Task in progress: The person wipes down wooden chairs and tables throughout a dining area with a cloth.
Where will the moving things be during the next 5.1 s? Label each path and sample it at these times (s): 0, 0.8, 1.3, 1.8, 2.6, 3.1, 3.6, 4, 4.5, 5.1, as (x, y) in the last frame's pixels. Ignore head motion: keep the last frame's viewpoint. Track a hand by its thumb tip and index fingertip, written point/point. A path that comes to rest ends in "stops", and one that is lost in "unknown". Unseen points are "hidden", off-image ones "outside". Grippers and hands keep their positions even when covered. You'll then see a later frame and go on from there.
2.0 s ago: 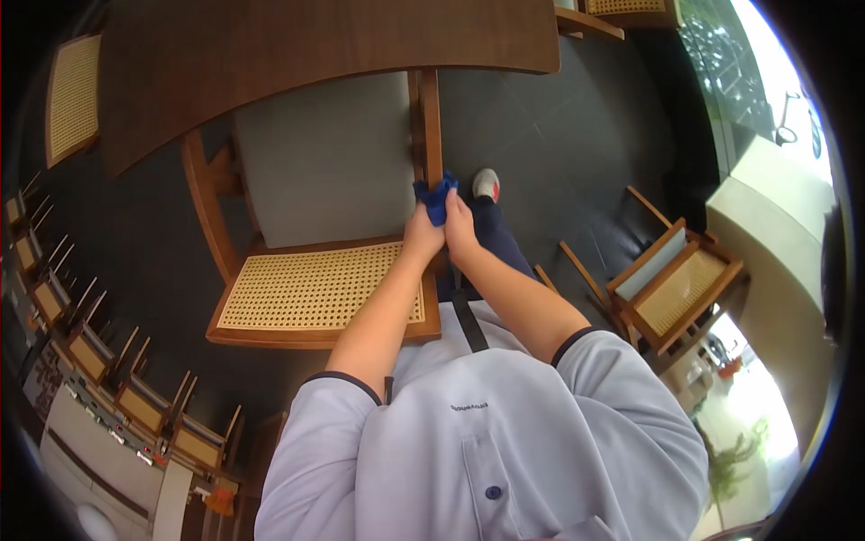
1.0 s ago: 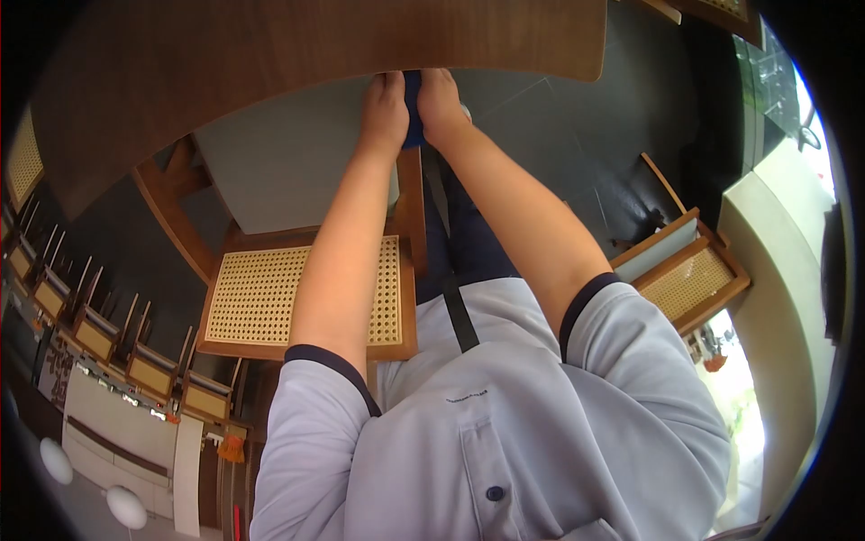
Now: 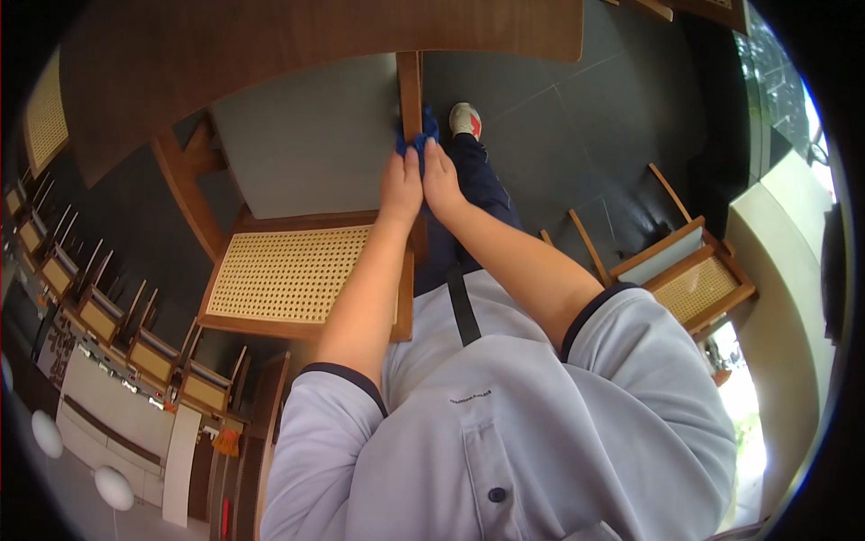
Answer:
blue cleaning cloth: (419, 141) (424, 266) (423, 330) (418, 340) (238, 326) (214, 322) (293, 332) (396, 341) (371, 348) (201, 354)
left hand: (412, 150)/(411, 144) (431, 270)/(420, 264) (424, 353)/(416, 340) (415, 363)/(413, 362) (241, 346)/(232, 344) (215, 337)/(203, 333) (295, 364)/(284, 355) (383, 375)/(386, 368) (353, 369)/(367, 373) (208, 365)/(198, 362)
right hand: (428, 142)/(414, 140) (417, 268)/(397, 268) (419, 324)/(403, 318) (421, 323)/(404, 322) (254, 315)/(236, 315) (230, 312)/(214, 311) (320, 321)/(301, 311) (425, 332)/(407, 315) (391, 334)/(376, 327) (206, 350)/(203, 344)

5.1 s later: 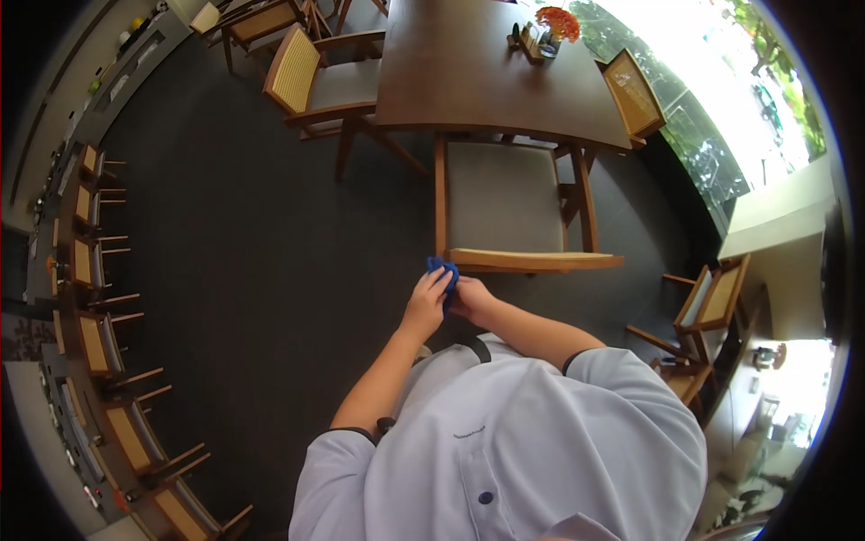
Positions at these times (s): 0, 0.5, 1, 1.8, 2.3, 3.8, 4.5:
blue cleaning cloth: (445, 277) (432, 207) (441, 226) (433, 221) (435, 186) (439, 160) (436, 200)
left hand: (443, 295)/(449, 273) (431, 213)/(414, 193) (447, 236)/(439, 225) (286, 266)/(288, 267) (359, 215)/(362, 216) (438, 156)/(436, 167) (417, 192)/(412, 199)
right hand: (450, 279)/(440, 279) (446, 201)/(446, 198) (431, 230)/(446, 229) (431, 231)/(446, 224) (433, 188)/(446, 185) (432, 155)/(446, 155) (432, 203)/(445, 201)

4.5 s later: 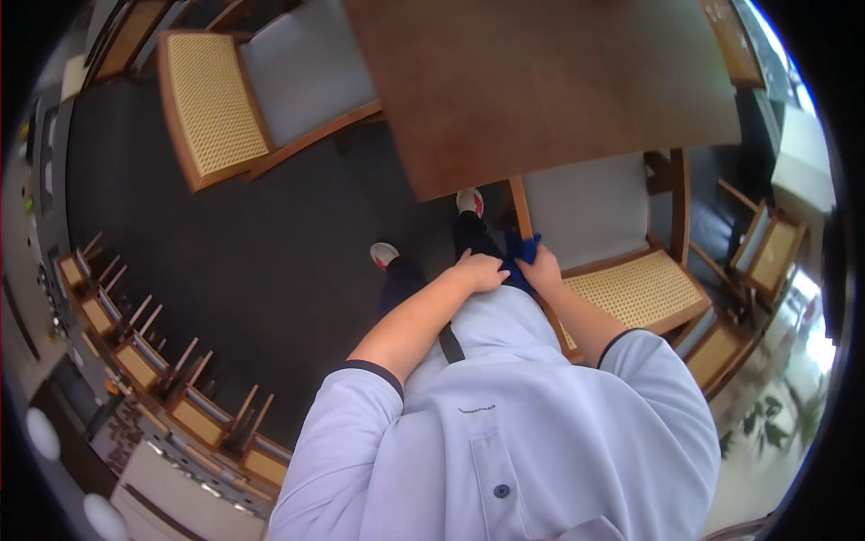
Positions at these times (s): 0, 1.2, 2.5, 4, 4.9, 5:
blue cleaning cloth: (522, 249) (288, 210) (293, 159) (385, 109) (288, 162) (271, 177)
left hand: (506, 274)/(497, 268) (243, 294)/(255, 296) (271, 176)/(292, 144) (397, 95)/(407, 87) (279, 161)/(284, 154) (268, 169)/(270, 165)
right hand: (519, 259)/(532, 245) (281, 185)/(293, 193) (287, 162)/(305, 171) (419, 98)/(424, 99) (297, 160)/(289, 156) (283, 163)/(274, 169)

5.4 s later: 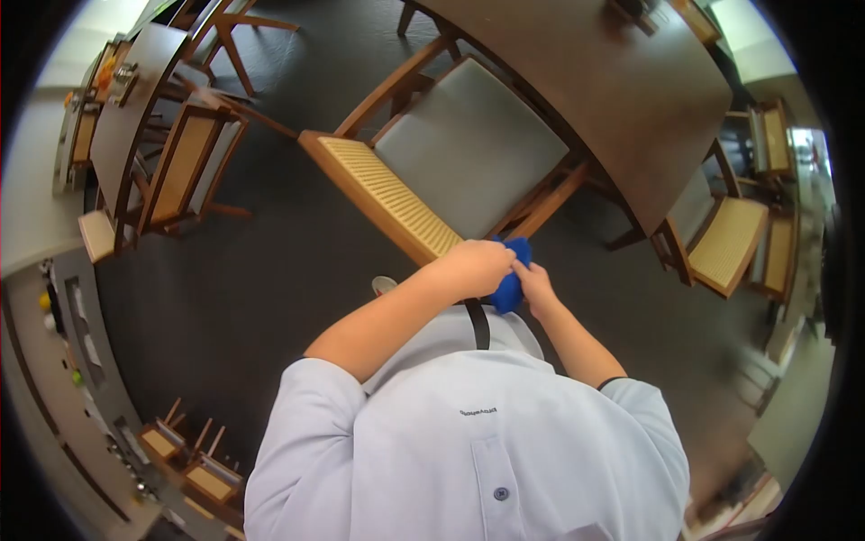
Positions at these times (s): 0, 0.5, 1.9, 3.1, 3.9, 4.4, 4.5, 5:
blue cleaning cloth: (511, 275) (419, 234) (318, 103) (372, 107) (429, 69) (434, 59) (429, 62) (402, 76)
left hand: (506, 272)/(501, 271) (167, 451)/(156, 449) (308, 98)/(316, 102) (365, 106)/(367, 105) (442, 31)/(446, 36) (445, 32)/(452, 30) (439, 36)/(445, 32) (394, 78)/(399, 72)
right hand: (514, 260)/(510, 267) (426, 215)/(430, 213) (320, 97)/(339, 93) (378, 105)/(374, 111) (448, 46)/(456, 55) (455, 29)/(457, 38) (450, 34)/(450, 43) (403, 76)/(405, 86)

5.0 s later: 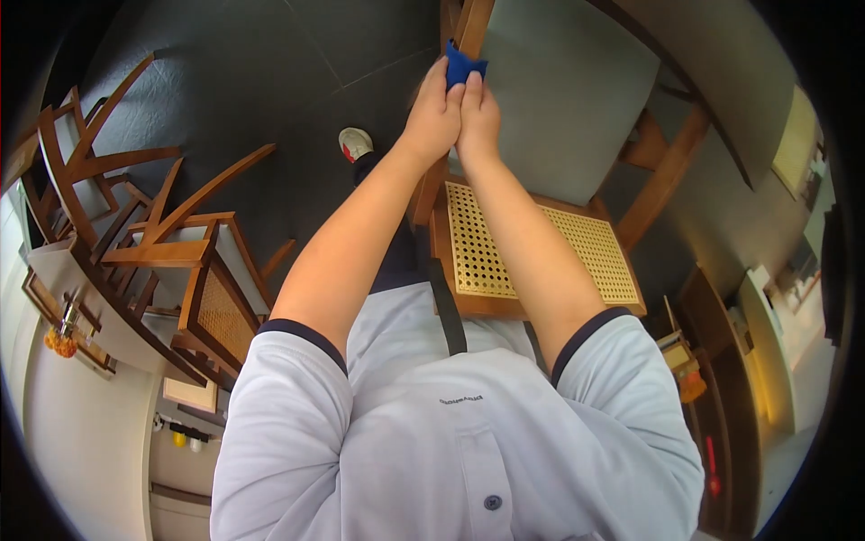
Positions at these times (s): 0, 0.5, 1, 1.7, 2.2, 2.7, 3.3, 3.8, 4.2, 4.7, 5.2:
blue cleaning cloth: (462, 68) (456, 92) (459, 77) (464, 56) (435, 197) (446, 312) (480, 333) (590, 332) (638, 324) (632, 333) (537, 341)
left hand: (461, 88)/(446, 59) (457, 112)/(438, 77) unknown
right hand: (473, 76)/(465, 75) (474, 101)/(450, 104) unknown

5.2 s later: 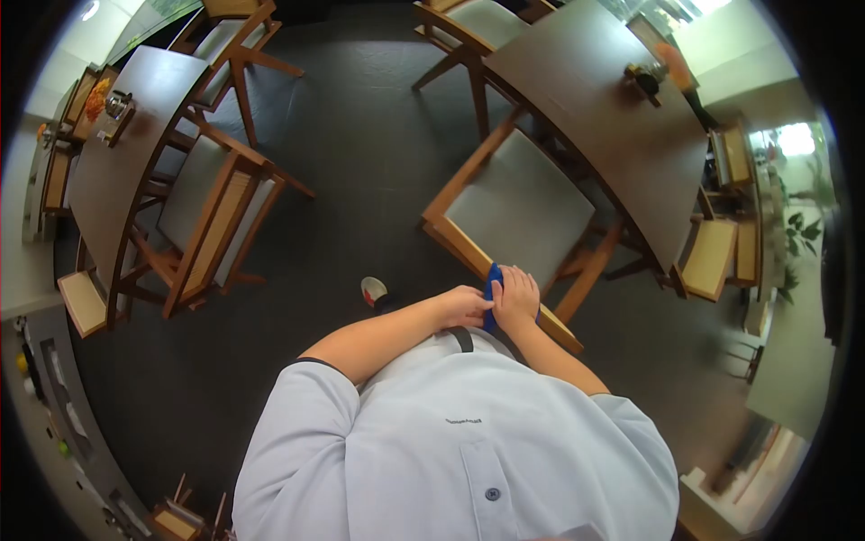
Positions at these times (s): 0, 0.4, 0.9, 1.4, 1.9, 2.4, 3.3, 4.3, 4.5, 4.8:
blue cleaning cloth: (492, 292) (442, 249) (415, 181) (434, 178) (414, 36) outside outside (450, 23) (470, 34) (482, 38)
left hand: (493, 303)/(495, 303) (419, 248)/(432, 253) (364, 140)/(370, 155) (355, 89)/(355, 96) (382, 12)/(385, 21) outside (415, 4)/(413, 10) (452, 30)/(458, 32) (470, 42)/(474, 46) (482, 42)/(484, 48)
right hand: (495, 286)/(505, 269) (433, 230)/(452, 219) (413, 174)/(420, 177) (454, 156)/(447, 169) (434, 22)/(425, 31) outside outside (459, 22)/(464, 21) (477, 34)/(484, 32) (485, 42)/(496, 38)

